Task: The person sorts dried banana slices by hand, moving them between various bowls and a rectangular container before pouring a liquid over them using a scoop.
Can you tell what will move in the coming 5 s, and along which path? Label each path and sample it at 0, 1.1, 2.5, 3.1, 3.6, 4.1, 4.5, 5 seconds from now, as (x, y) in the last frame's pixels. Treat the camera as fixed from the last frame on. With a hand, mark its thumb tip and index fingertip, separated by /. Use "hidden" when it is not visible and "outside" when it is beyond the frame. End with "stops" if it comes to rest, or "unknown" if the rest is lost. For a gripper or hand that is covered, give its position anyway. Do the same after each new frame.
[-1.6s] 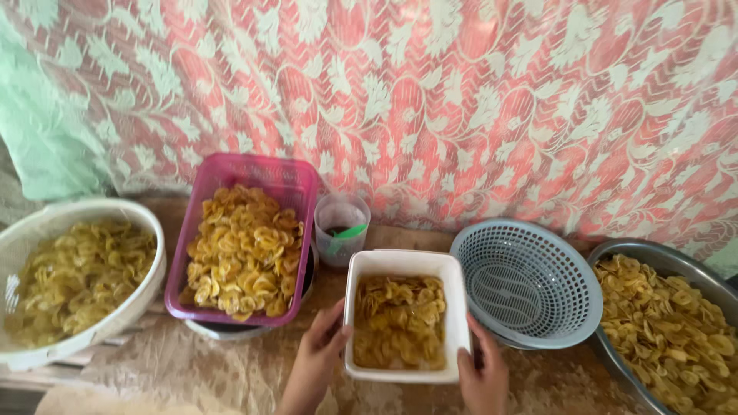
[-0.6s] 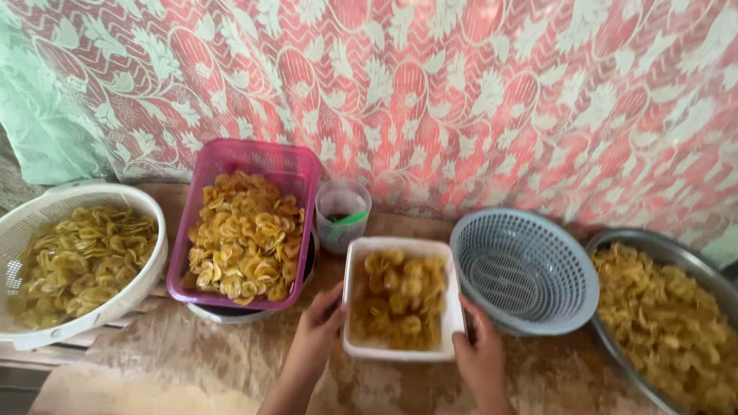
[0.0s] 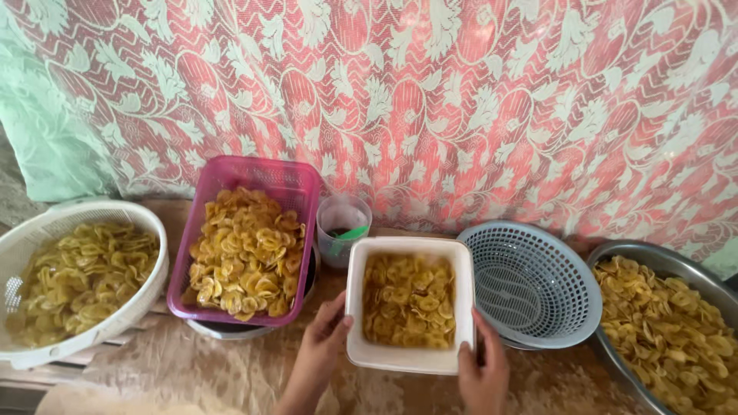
batch of dried banana slices: (408, 300) (408, 303) (407, 305) (411, 298) (413, 296) (412, 296) (401, 323) (405, 319)

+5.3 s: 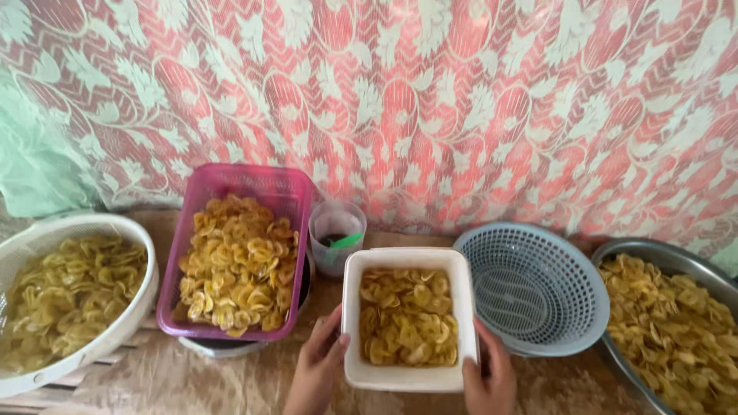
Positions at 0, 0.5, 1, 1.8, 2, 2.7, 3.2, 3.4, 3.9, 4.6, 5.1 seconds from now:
batch of dried banana slices: (407, 317) (406, 320) (406, 325) (408, 319) (400, 333) (405, 323) (396, 332) (407, 313) (402, 320) (406, 308) (409, 310)
right hand: (471, 356)/(477, 322) (471, 355)/(476, 318) (470, 353)/(474, 318) (473, 360)/(481, 326) (466, 361)/(468, 329) (464, 362)/(465, 327) (461, 364)/(463, 332) (466, 363)/(471, 329) (461, 368)/(470, 335) (465, 359)/(475, 327) (469, 360)/(478, 329)

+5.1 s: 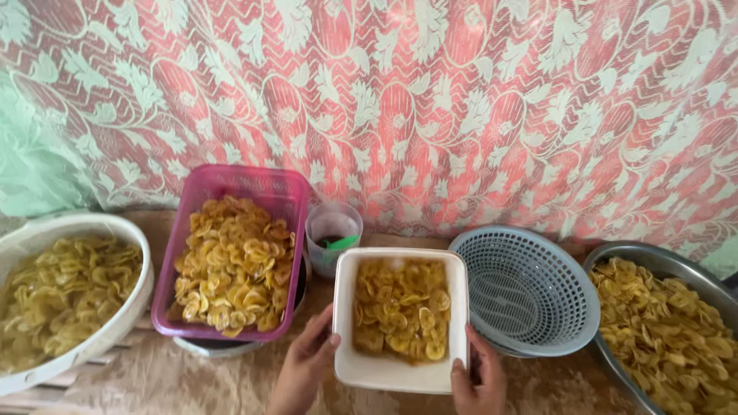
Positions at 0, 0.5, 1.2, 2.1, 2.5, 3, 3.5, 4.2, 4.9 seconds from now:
batch of dried banana slices: (401, 309) (400, 312) (394, 329) (402, 313) (399, 320) (396, 327) (394, 328) (393, 336) (399, 316)
left hand: (338, 337)/(335, 308) (338, 344)/(334, 313) (336, 345)/(334, 318) (337, 347)/(334, 318) (340, 344)/(338, 313) (340, 346)/(338, 316) (334, 339)/(333, 312) (338, 346)/(339, 324) (337, 345)/(338, 318)
right hand: (461, 358)/(469, 327) (460, 361)/(469, 330) (455, 360)/(460, 327) (457, 367)/(469, 337) (460, 355)/(466, 322) (459, 361)/(467, 329) (455, 359)/(463, 327) (454, 374)/(459, 339) (455, 366)/(465, 332)

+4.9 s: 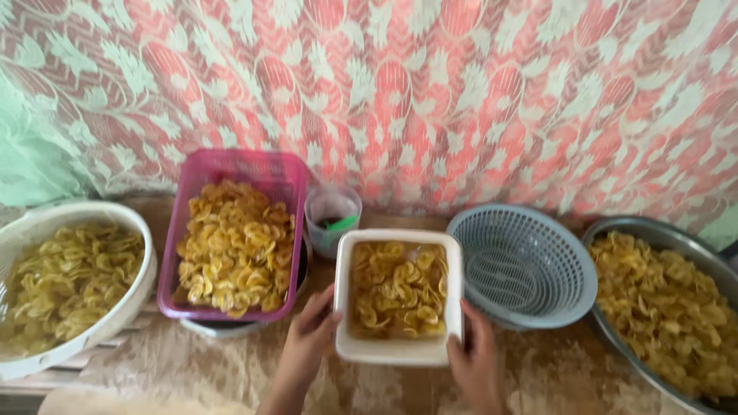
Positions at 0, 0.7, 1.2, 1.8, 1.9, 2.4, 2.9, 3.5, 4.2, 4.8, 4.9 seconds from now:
batch of dried banana slices: (399, 290) (396, 279) (395, 282) (390, 298) (392, 296) (393, 300) (393, 300) (397, 288) (392, 292) (396, 287) (391, 306)

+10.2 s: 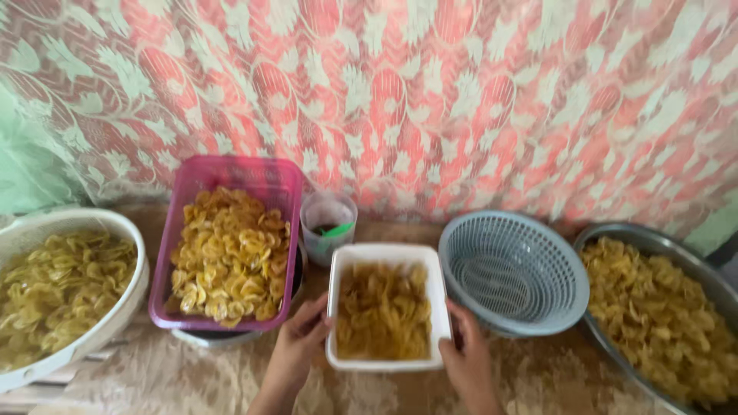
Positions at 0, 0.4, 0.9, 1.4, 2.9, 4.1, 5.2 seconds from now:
white square plastic cracker tub: (386, 307) (393, 291) (391, 288) (427, 249) (576, 228) (390, 294) (398, 285)
batch of dried banana slices: (383, 311) (393, 281) (393, 276) (408, 248) (497, 271) stops
left hand: (333, 320)/(333, 295) (334, 312)/(331, 284) (331, 313)/(328, 285) (361, 274)/(355, 232) (451, 269)/(440, 241) (344, 294)/(335, 272) (351, 286)/(341, 268)
right hand: (443, 341)/(447, 307) (449, 326)/(460, 295) (450, 321)/(461, 293) (481, 276)/(491, 242) (589, 272)/(573, 258) (619, 262)/(651, 254) (605, 312)/(635, 290)

